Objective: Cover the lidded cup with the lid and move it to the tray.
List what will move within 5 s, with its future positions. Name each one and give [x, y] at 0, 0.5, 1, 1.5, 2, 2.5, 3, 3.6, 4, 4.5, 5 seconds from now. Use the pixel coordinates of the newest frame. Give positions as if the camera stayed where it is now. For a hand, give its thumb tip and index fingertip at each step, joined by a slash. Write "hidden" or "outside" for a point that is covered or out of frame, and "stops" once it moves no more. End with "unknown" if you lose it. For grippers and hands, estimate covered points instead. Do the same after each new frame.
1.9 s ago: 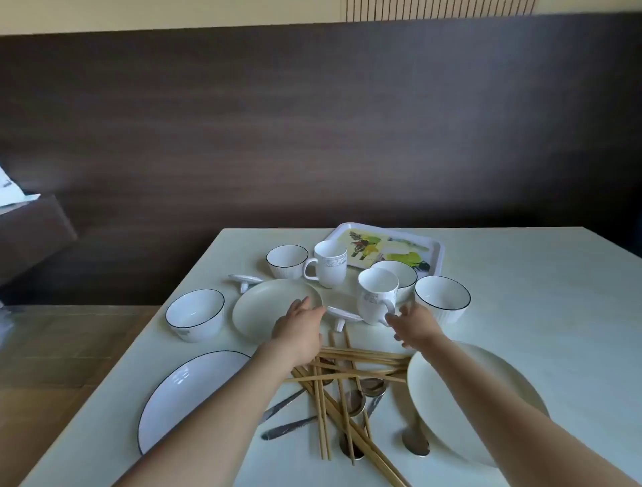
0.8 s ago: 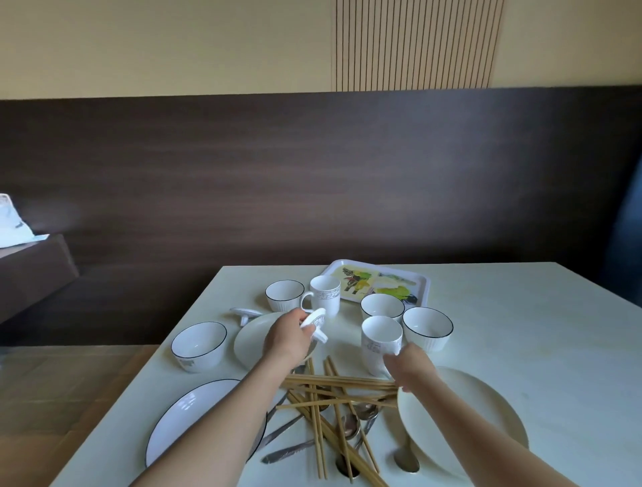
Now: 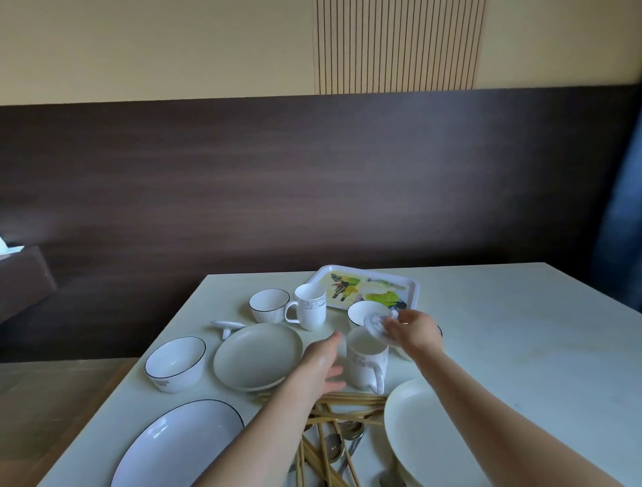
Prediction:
white patterned mug: [367, 360] [367, 360] [367, 360] [363, 365] [467, 345] [542, 390] [538, 396] stops
white mug lid with knob: [382, 327] [361, 333] [368, 336] [366, 335] [471, 315] [546, 356] [541, 367] stops
left hand: [339, 331]/[335, 342] [353, 336]/[355, 350] [353, 348]/[361, 354] [342, 348]/[347, 350] [451, 333]/[459, 337] [494, 358]/[489, 365] [479, 361]/[476, 369] [440, 354]/[440, 363] [355, 340]/[365, 351] [253, 338]/[266, 349] [233, 312]/[238, 317]
right hand: [391, 317]/[389, 332] [366, 329]/[380, 340] [393, 341]/[396, 355] [376, 370]/[376, 376] [486, 343]/[490, 359] [556, 401]/[554, 404] [554, 411]/[543, 411] [558, 401]/[584, 401] [451, 369]/[452, 362] [315, 353]/[314, 339] [284, 316]/[282, 316]

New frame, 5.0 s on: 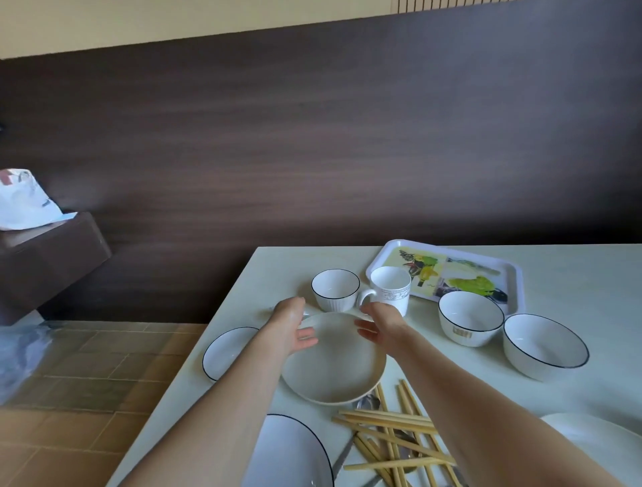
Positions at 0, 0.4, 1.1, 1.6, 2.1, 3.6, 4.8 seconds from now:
white patterned mug: [390, 290] [390, 290] [390, 289] [394, 286] [428, 319] [573, 367] outside
white mug lid with knob: [293, 316] [293, 316] [298, 313] [297, 279] [408, 261] [586, 317] outside
left hand: [301, 304]/[305, 308] [285, 305]/[287, 303] [293, 312]/[291, 314] [298, 286]/[293, 282] [385, 272]/[391, 243] [600, 355]/[605, 283] outside
right hand: [362, 310]/[360, 309] [357, 291]/[357, 299] [374, 301]/[366, 311] [393, 304]/[391, 317] [450, 331]/[465, 347] [621, 367]/outside outside

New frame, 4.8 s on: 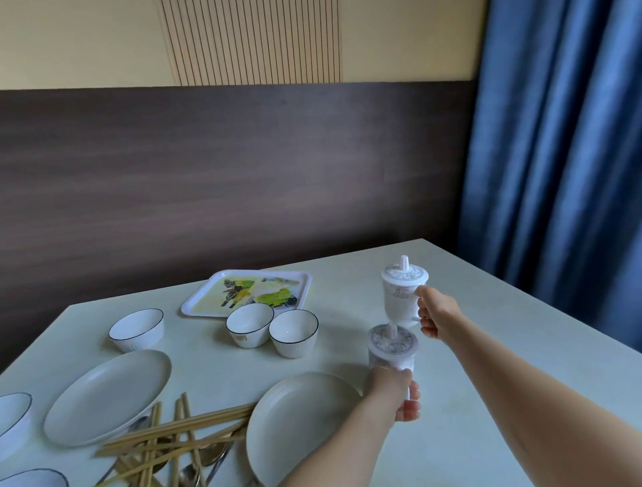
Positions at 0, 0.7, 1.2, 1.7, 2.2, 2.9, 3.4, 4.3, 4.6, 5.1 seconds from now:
white patterned mug: [391, 363] [360, 346] [361, 352] stops
white mug lid with knob: [392, 339] [360, 325] stops
white patterned mug: [403, 299] [397, 330] stops
white mug lid with knob: [404, 273] [398, 305] stops
white tray with food print: [248, 293] [248, 293] [248, 293] [248, 293] [248, 293] [248, 285] [230, 252] [349, 213] [448, 244] [602, 320]
left hand: [406, 375]/[415, 387] [373, 352]/[383, 364] [350, 349]/[353, 359] [259, 325]/[263, 323] [202, 313]/[206, 313] [217, 313]/[222, 315] [221, 275]/[218, 278] [264, 253]/[270, 232] [356, 241]/[351, 239] [498, 351]/[504, 347]
right hand: [417, 299]/[427, 306] [408, 328]/[416, 336] [410, 333]/[409, 337] [335, 294]/[340, 289] [292, 294]/[292, 295] [298, 299]/[296, 301] [268, 251]/[263, 250] [425, 226]/[431, 238] [514, 262]/[511, 270] [635, 335]/[630, 339]

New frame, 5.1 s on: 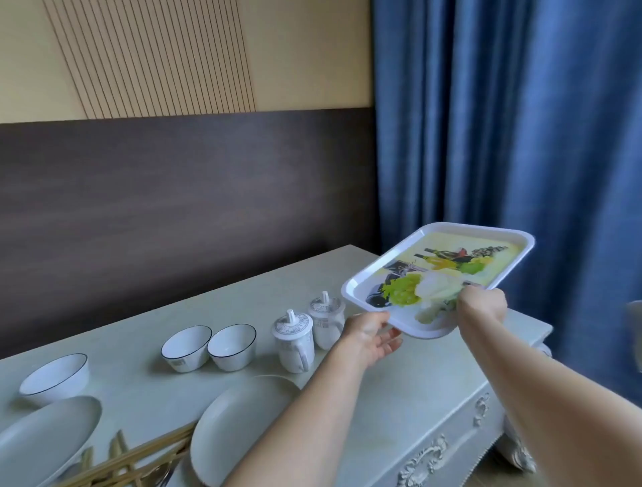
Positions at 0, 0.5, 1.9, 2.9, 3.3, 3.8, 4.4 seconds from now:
white patterned mug: [327, 328] [327, 328] [327, 328] [347, 308] [379, 321] stops
white mug lid with knob: [326, 304] [326, 304] [326, 304] [345, 284] [378, 297] [373, 301] [372, 301]
white tray with food print: [437, 277] [445, 323] [427, 342] [399, 349] stops
left hand: [391, 318]/[394, 314] [394, 361]/[398, 357] [368, 381]/[379, 380] [360, 383]/[368, 389] [339, 391]/[353, 397] [340, 395]/[353, 397] [342, 387]/[358, 390]
right hand: [477, 288]/[479, 293] [470, 343]/[470, 347] [392, 336]/[387, 342] [363, 302]/[368, 308] [394, 315]/[401, 322] [389, 318]/[391, 327] [329, 333]/[329, 339]

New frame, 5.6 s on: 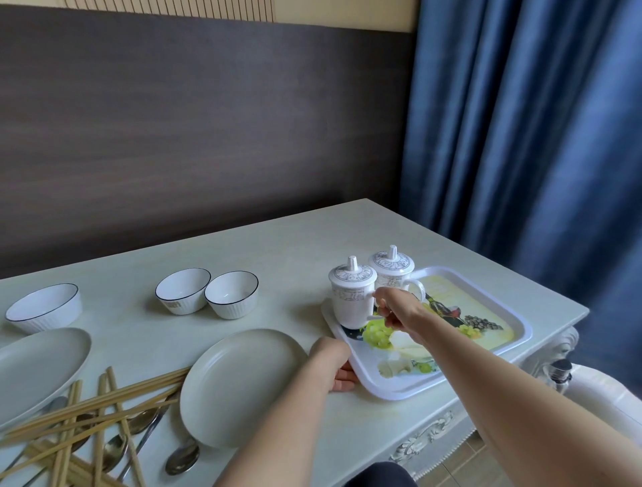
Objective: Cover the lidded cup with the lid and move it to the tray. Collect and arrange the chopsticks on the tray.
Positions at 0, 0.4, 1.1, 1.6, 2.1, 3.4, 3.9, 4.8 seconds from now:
round beige plate: [245, 388] [245, 388] [245, 388] [245, 388] [245, 388] [247, 389] [254, 367] [269, 347]
left hand: [348, 358]/[360, 360] [347, 354]/[354, 360] [340, 348]/[349, 353] [336, 346]/[339, 351] [335, 347]/[340, 348] [186, 408]/[192, 401] [61, 484]/[69, 477] [16, 453]/[25, 413]
right hand: [375, 298]/[384, 307] [397, 288]/[397, 300] [411, 281]/[413, 291] [421, 282]/[428, 281] [354, 298]/[384, 311] [305, 387]/[300, 400] [274, 406]/[265, 415] [142, 405]/[139, 396]

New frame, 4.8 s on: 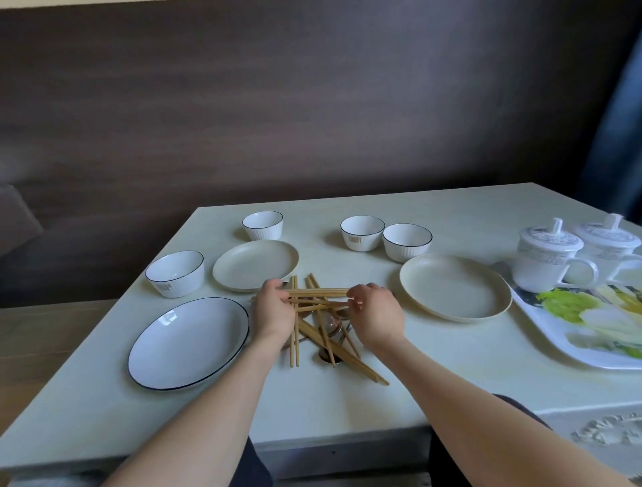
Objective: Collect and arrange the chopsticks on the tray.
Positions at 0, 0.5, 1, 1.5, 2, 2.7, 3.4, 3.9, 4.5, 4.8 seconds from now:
bunch of wooden chopsticks: [321, 305] [305, 304] [316, 284] [282, 277] [266, 285] [287, 285] [274, 301] [278, 305] stops
pair of wooden chopsticks: [323, 319] [323, 319] [323, 319] [323, 319] [323, 319] [323, 319] [312, 312] [314, 303] [318, 278] [321, 234]
left hand: [277, 303]/[278, 281] [261, 275]/[268, 261] [306, 285]/[310, 279] [284, 275]/[295, 271] [273, 275]/[278, 272] [290, 274]/[301, 274] [284, 291]/[288, 291] [289, 297]/[294, 298] [288, 297]/[289, 300] [296, 298]/[298, 299]
right hand: [355, 298]/[348, 293] [340, 298]/[327, 296] [344, 280]/[332, 271] [351, 300]/[337, 293] [353, 269]/[346, 266] [300, 280]/[299, 292] [313, 305]/[308, 302] [303, 318]/[314, 303] [320, 276]/[325, 286] [320, 239]/[320, 244]

